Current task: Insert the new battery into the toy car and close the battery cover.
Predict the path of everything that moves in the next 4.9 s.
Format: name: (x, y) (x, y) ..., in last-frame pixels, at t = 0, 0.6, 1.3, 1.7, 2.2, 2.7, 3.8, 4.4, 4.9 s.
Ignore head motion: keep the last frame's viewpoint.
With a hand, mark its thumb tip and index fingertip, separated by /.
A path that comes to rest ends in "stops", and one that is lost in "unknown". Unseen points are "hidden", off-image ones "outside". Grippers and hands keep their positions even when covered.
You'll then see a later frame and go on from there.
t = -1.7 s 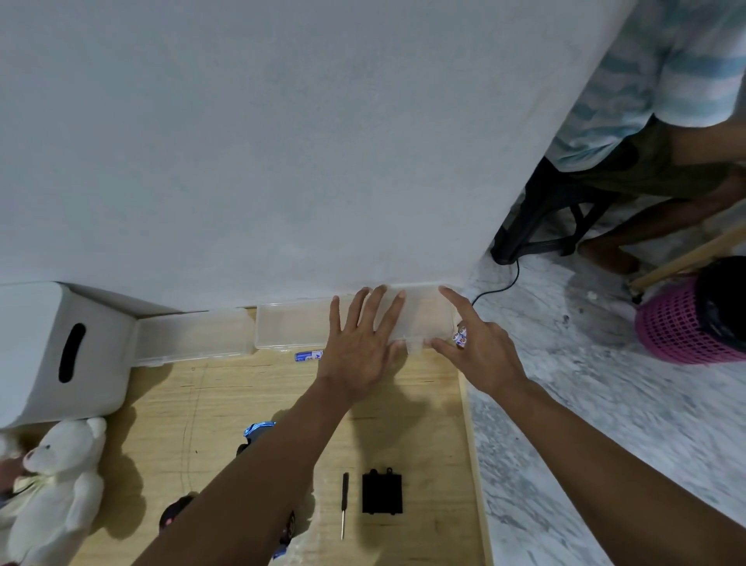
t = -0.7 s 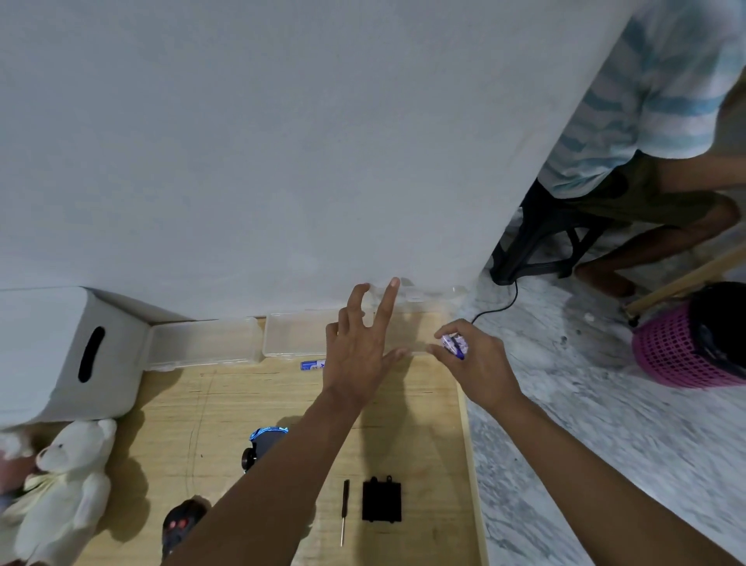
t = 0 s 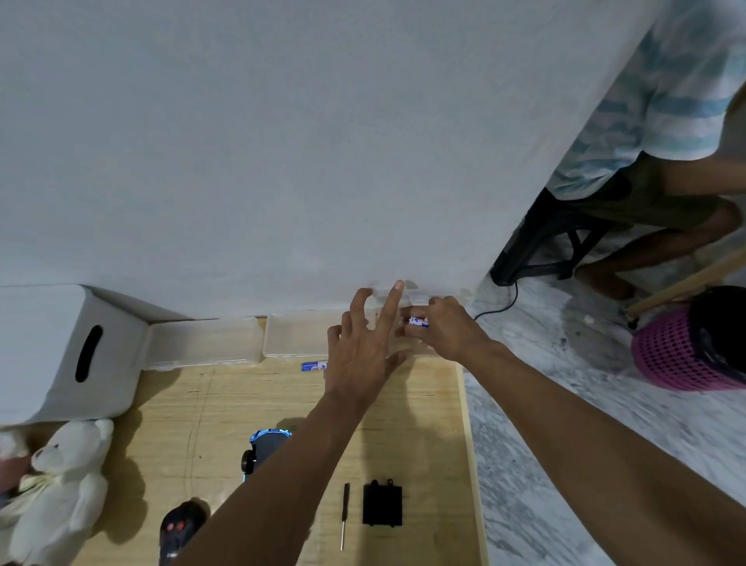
blue toy car: (266, 462) (266, 462) (266, 462) (266, 462) (266, 462) (266, 462) (259, 504) (239, 469) (223, 451)
bunch of blue-white batteries: (417, 322) (391, 348) (398, 349) stops
blue-white AA battery: hidden hidden hidden (328, 388) (328, 388) (328, 388) (328, 388) (324, 389) (310, 395)
small clear box with lid: (420, 313) (420, 315) (424, 320) (419, 331) (416, 332) (419, 332) (408, 337) stops
left hand: (413, 353)/(392, 283) (411, 350)/(389, 281) (414, 352)/(390, 285) (398, 370)/(398, 325) (377, 365)/(392, 340) (322, 356)/(323, 324) (262, 526)/(274, 426) (243, 489)/(254, 390) (225, 469)/(233, 374)
right hand: (404, 324)/(401, 312) (403, 336)/(403, 323) (460, 337)/(457, 312) (454, 344)/(442, 331) (422, 365)/(434, 344) (397, 355)/(403, 333) (355, 413)/(346, 401) (349, 406)/(348, 386) (318, 373)/(328, 404)

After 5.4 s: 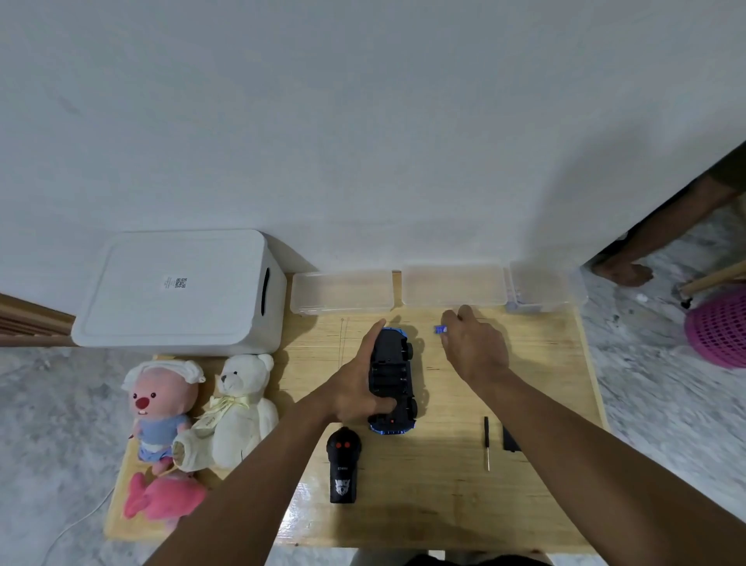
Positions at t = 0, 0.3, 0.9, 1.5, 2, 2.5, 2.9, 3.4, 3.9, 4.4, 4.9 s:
blue toy car: (393, 380) (400, 375) (439, 353) (444, 345) (446, 356) (442, 360) (442, 365) (438, 361) (434, 370) (437, 371) (440, 356)
blue-white AA battery: (443, 329) (448, 333) (441, 334) (432, 326) (432, 335) (426, 338) (424, 341) (416, 337) (422, 345) (425, 344) (428, 332)
blue-white AA battery: (471, 335) (475, 336) (484, 338) (475, 336) (468, 322) (452, 343) (446, 348) (424, 353) (427, 361) (429, 361) (433, 348)
blue-white AA battery: hidden hidden hidden hidden hidden (483, 343) (466, 354) (463, 344) (460, 335) (454, 354) (444, 350)
left hand: (391, 404)/(383, 321) (397, 399)/(394, 318) (430, 375)/(424, 292) (436, 366)/(425, 282) (436, 373)/(421, 289) (433, 376)/(418, 292) (432, 381)/(420, 293) (429, 379)/(416, 289) (425, 390)/(411, 299) (429, 391)/(418, 314) (436, 376)/(420, 305)
right hand: (451, 334)/(452, 321) (443, 332)/(447, 327) (432, 338)/(464, 328) (437, 331)/(444, 336) (453, 324)/(461, 315) (446, 340)/(448, 335) (432, 353)/(426, 335) (429, 351)/(416, 347) (463, 353)/(431, 325) (446, 358)/(445, 349) (440, 353)/(465, 347)

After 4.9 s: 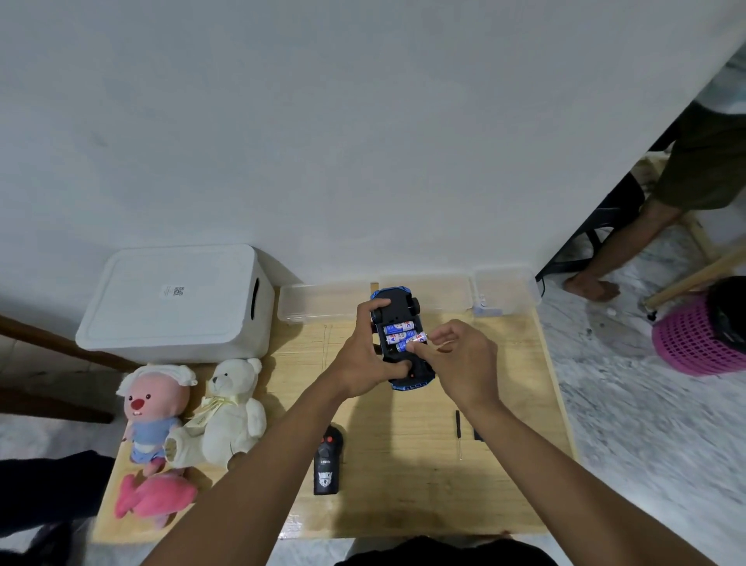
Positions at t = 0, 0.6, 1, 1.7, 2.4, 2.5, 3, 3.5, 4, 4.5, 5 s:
blue toy car: (402, 338) (438, 353) (439, 386) (452, 404) (476, 404) (478, 403) (476, 404) (468, 400) (422, 402) (444, 385) (462, 380)
black battery cover: (479, 434) (479, 434) (496, 428) (499, 392) (496, 412) (498, 412) (493, 412) (482, 408) (434, 408) (459, 391) (479, 388)
small black screwdriver: (459, 434) (459, 434) (459, 434) hidden hidden hidden hidden hidden (459, 432) (491, 340) (491, 335)
blue-white AA battery: (399, 328) (435, 341) (436, 375) (448, 392) hidden hidden hidden hidden hidden hidden hidden
blue-white AA battery: (400, 337) (433, 352) (438, 385) (450, 401) hidden hidden hidden hidden hidden hidden hidden
blue-white AA battery: (411, 342) (436, 361) (439, 394) (452, 413) hidden hidden hidden hidden hidden hidden hidden
left hand: (405, 366)/(390, 304) (437, 379)/(428, 317) (442, 413)/(429, 349) (456, 437)/(439, 365) (479, 438)/(463, 360) (480, 438)/(464, 360) (475, 439)/(463, 360) (471, 434)/(454, 358) (430, 435)/(409, 363) (447, 415)/(431, 344) (463, 411)/(448, 337)
right hand: (408, 345)/(429, 339) (443, 346)/(453, 341) (501, 453)/(489, 408) (488, 410)/(486, 372) (482, 414)/(470, 376) (483, 413)/(470, 376) (475, 408)/(470, 377) (464, 393)/(461, 375) (459, 423)/(468, 419) (488, 335)/(489, 322) (487, 333)/(490, 326)

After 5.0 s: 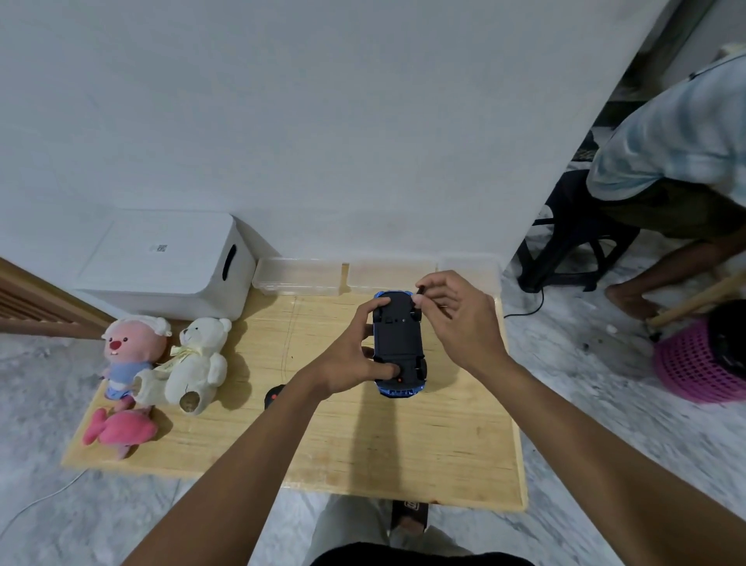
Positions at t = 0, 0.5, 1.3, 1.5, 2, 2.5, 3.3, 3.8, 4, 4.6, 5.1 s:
blue toy car: (399, 344) (399, 348) (406, 346) (404, 344) (375, 341) (316, 342) (276, 344) (268, 340) stops
black battery cover: (397, 341) (398, 344) (405, 341) (403, 339) (374, 335) (316, 336) (276, 337) (268, 333) (268, 334) (271, 332) (273, 330)
small black screwdriver: (417, 296) (419, 299) (421, 293) (416, 291) (384, 283) (312, 287) (262, 286) (258, 277) stops
left hand: (395, 372)/(390, 304) (396, 376)/(391, 306) (404, 374)/(399, 299) (401, 373)/(397, 298) (369, 369)/(371, 292) (309, 371)/(315, 291) (276, 368)/(276, 296) (275, 367)/(272, 290) (275, 368)/(271, 291) (278, 365)/(274, 289) (279, 364)/(277, 288)
right hand: (419, 298)/(420, 290) (419, 302)/(421, 293) (417, 286)/(409, 279) (409, 283)/(405, 277) (387, 276)/(379, 267) (317, 278)/(314, 266) (275, 280)/(267, 268) (274, 272)/(262, 256) (273, 273)/(267, 258) (278, 273)/(268, 261) (272, 272)/(273, 266)

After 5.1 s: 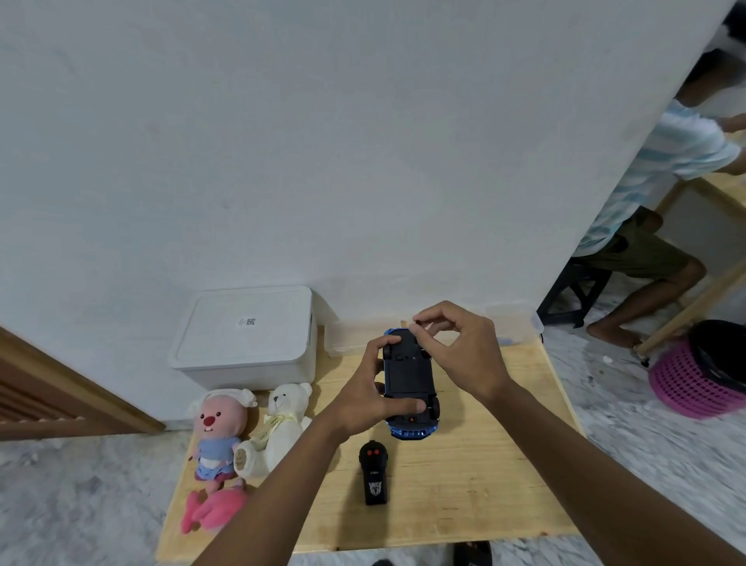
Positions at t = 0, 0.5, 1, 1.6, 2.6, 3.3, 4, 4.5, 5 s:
blue toy car: (409, 383) (411, 380) (414, 380) (417, 381) (423, 383) (427, 388) (433, 380) (445, 402) (466, 423)
black battery cover: (409, 377) (411, 375) (414, 375) (416, 375) (422, 377) (427, 383) hidden hidden hidden
small black screwdriver: (416, 329) (417, 326) (418, 327) (421, 326) (429, 326) (456, 325) (465, 379) (476, 402) (497, 420)
left hand: (424, 405)/(402, 341) (426, 403)/(404, 339) (428, 401)/(406, 339) (430, 402)/(408, 339) (438, 404)/(415, 340) (413, 387)/(417, 344) (416, 371)/(408, 329) (430, 382)/(421, 352) (464, 402)/(451, 381)
right hand: (415, 327)/(416, 322) (416, 321)/(413, 313) (417, 323)/(413, 315) (425, 320)/(417, 315) (430, 322)/(421, 312) (454, 309)/(451, 310) (437, 368)/(427, 343) (448, 396)/(452, 357) (479, 419)/(473, 385)

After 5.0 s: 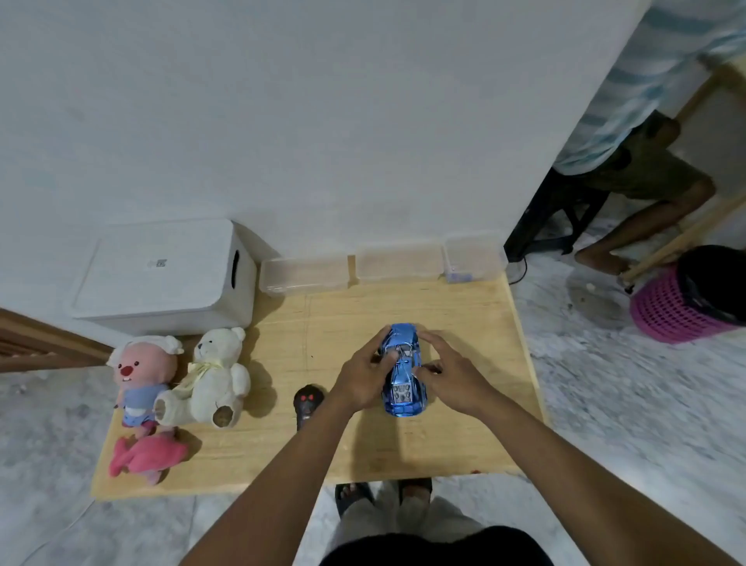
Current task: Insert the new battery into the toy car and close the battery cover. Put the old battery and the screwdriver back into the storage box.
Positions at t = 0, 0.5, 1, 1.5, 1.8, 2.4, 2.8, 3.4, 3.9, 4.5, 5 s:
small black screwdriver: (434, 368) (435, 378) (440, 359) (360, 285) hidden hidden hidden hidden (344, 234) (343, 247) (342, 257)
long clear box with lid: (304, 273) (304, 273) (304, 273) (304, 273) (304, 273) (306, 268) (303, 261) (308, 262) (307, 258) (310, 259) (313, 267)
left hand: (400, 349)/(392, 324) (399, 361)/(397, 342) (385, 354)/(380, 338) (298, 294)/(267, 263) (295, 288)/(271, 253) (300, 275)/(268, 252) (298, 265)/(262, 241) (306, 269)/(286, 236) (306, 270)/(285, 239) (303, 274)/(285, 243) (287, 298)/(293, 267)
right hand: (414, 367)/(413, 330) (417, 381)/(421, 343) (417, 360)/(425, 328) (349, 297)/(345, 268) (325, 288)/(331, 255) (323, 280)/(328, 261) (322, 261)/(328, 250) (323, 248)/(330, 238) (324, 235)/(333, 232) (328, 259)/(327, 251) (332, 267)/(335, 257)

